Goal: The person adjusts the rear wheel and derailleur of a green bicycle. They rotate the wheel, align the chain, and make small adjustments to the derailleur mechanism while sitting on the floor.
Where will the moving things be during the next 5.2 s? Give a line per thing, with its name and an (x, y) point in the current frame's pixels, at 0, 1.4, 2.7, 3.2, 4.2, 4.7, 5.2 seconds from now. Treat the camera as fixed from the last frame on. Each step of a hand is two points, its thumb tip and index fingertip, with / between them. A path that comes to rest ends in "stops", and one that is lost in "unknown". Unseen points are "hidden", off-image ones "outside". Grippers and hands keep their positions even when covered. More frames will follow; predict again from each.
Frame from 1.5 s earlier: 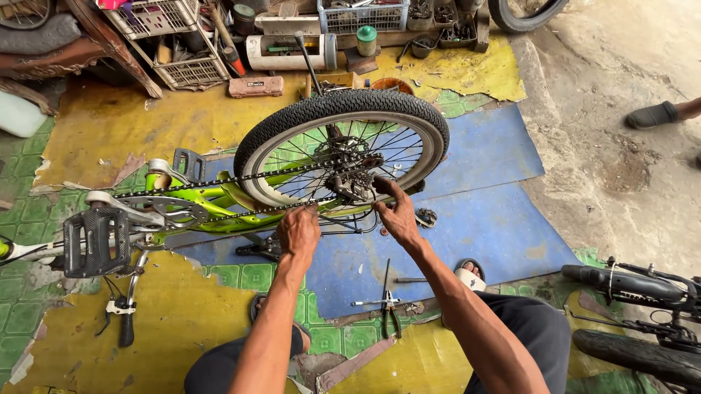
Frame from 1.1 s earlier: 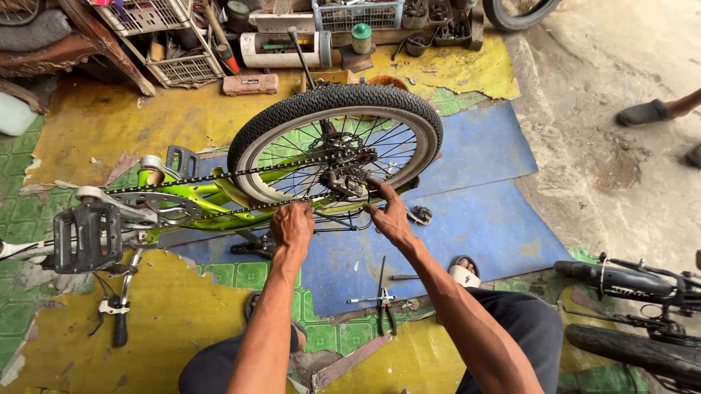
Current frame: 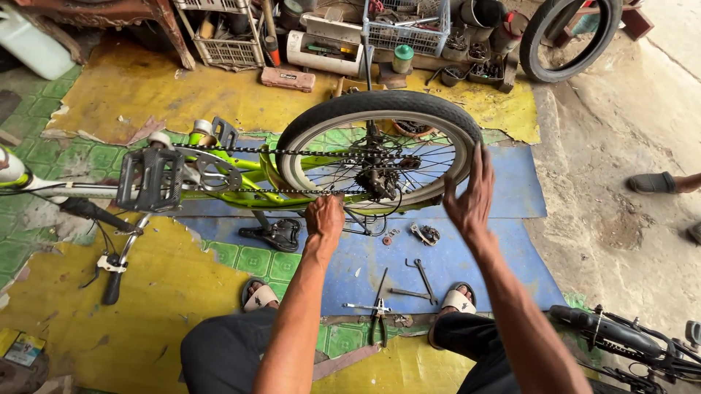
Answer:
left hand: (339, 200)/(336, 198) (113, 189)/(118, 187) (130, 227)/(122, 229) (237, 208)/(230, 201) (304, 240)/(287, 232) (224, 252)/(212, 251) (323, 224)/(321, 199)
right hand: (450, 179)/(480, 147) (343, 212)/(339, 200) (338, 224)/(336, 201) (340, 225)/(339, 199) (341, 230)/(338, 201) (346, 229)/(339, 197) (342, 247)/(339, 211)

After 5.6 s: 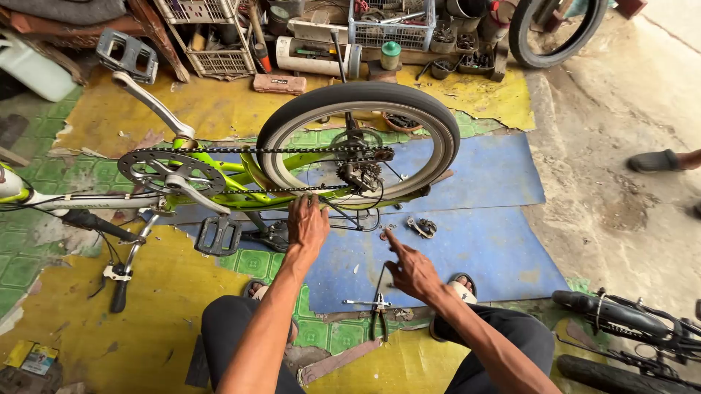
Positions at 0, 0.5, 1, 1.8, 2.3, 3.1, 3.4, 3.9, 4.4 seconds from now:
left hand: (326, 208)/(314, 194) (321, 202)/(307, 205) (339, 210)/(303, 214) (352, 204)/(311, 214) (353, 204)/(310, 211) (348, 202)/(310, 212) (347, 201)/(312, 217) (344, 198)/(311, 211) (341, 205)/(317, 210)
right hand: (391, 264)/(390, 228) (398, 283)/(407, 254) (392, 283)/(394, 250) (393, 283)/(396, 250) (394, 284)/(396, 251) (394, 283)/(396, 252) (395, 285)/(396, 253) (396, 286)/(398, 255) (386, 276)/(386, 237)

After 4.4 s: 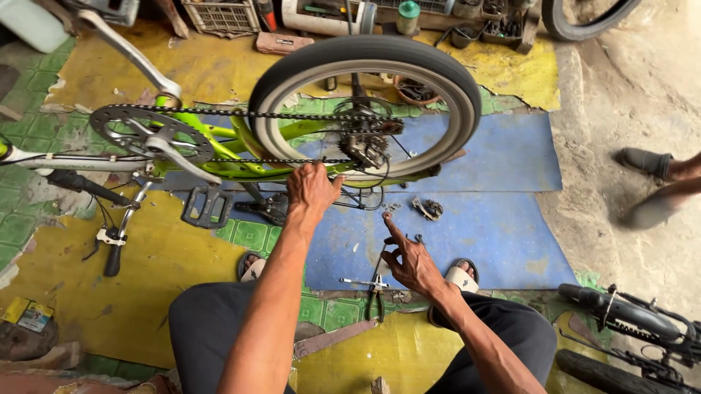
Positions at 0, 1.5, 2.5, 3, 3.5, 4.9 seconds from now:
dark metal hex key: hidden hidden hidden hidden (366, 208) (370, 168)
left hand: (342, 177)/(317, 180) (312, 178)/(309, 172) (340, 201)/(331, 164) (339, 188)/(321, 155) (344, 188)/(325, 162) (328, 192)/(327, 167)
right hand: (387, 255)/(389, 213) (396, 288)/(395, 254) (403, 291)/(402, 257) (404, 291)/(401, 258) (372, 223)/(375, 195) (368, 178)/(372, 175)

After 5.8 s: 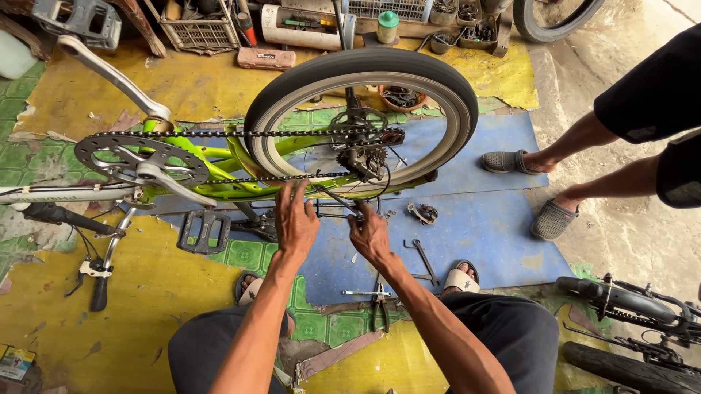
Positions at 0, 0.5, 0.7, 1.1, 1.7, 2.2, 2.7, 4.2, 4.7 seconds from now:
dark metal hex key: (341, 200) (337, 197) (374, 189) (365, 179) (368, 183) (366, 196) (367, 176) stops
left hand: (309, 203)/(304, 183) (308, 195)/(307, 184) (303, 196)/(307, 183) (305, 195)/(307, 183) (357, 191)/(315, 181) (361, 186)/(316, 183) (358, 185)/(316, 180) (351, 183)/(315, 175) (342, 193)/(309, 164)
right hand: (348, 212)/(352, 199) (340, 200)/(345, 201) (372, 198)/(370, 196) (365, 196)/(360, 187) (367, 191)/(368, 185) (373, 198)/(378, 210) (369, 184)/(374, 180) (369, 182)/(371, 188) (370, 182)/(374, 187)

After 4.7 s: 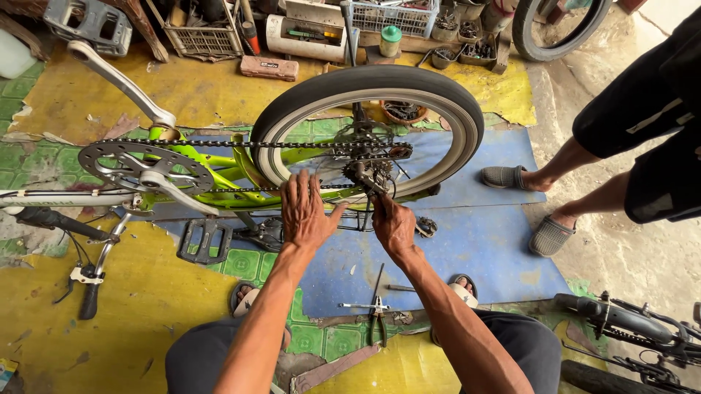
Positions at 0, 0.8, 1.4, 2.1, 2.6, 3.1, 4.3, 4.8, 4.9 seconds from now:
dark metal hex key: (373, 186) (371, 185) (373, 186) (373, 187) (375, 190) (379, 192) (374, 206) stops
left hand: (346, 206)/(313, 176) (345, 202)/(317, 149) (346, 201)/(318, 150) (349, 199)/(323, 147) (348, 210)/(328, 140) stops
right hand: (374, 196)/(378, 201) (375, 197)/(377, 199) (376, 197)/(377, 200) (376, 197)/(378, 201) (378, 201)/(382, 206) (378, 202)/(381, 207) (371, 216)/(376, 211) (355, 223)/(354, 226) (369, 221)/(369, 221)

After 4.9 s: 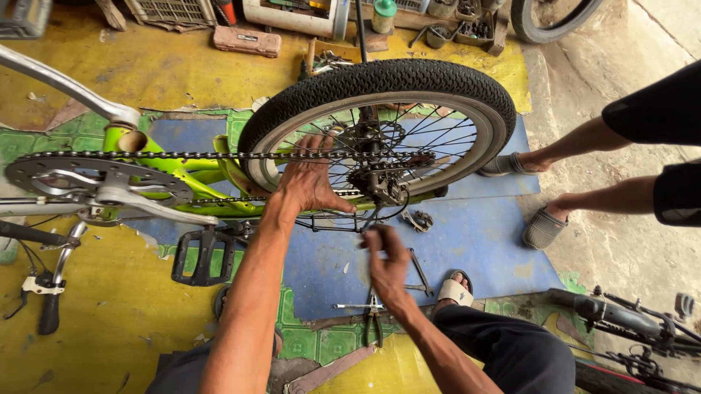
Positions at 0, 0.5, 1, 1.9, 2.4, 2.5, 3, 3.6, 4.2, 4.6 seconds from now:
left hand: (350, 217)/(327, 134) (363, 213)/(325, 133) (364, 212)/(327, 134) (363, 268)/(353, 231) (330, 245)/(327, 205) (330, 248)/(342, 200) (291, 242)/(274, 209) (339, 256)/(336, 226) (336, 242)/(322, 221) (331, 211)/(318, 195)
right hand: (371, 231)/(370, 229) (493, 114)/(519, 87) (484, 87)/(478, 77) (451, 254)/(434, 223) (478, 287)/(456, 252) (517, 297)/(498, 262) (526, 306)/(510, 271) (455, 259)/(437, 224) (417, 272)/(402, 241) (410, 286)/(408, 269)

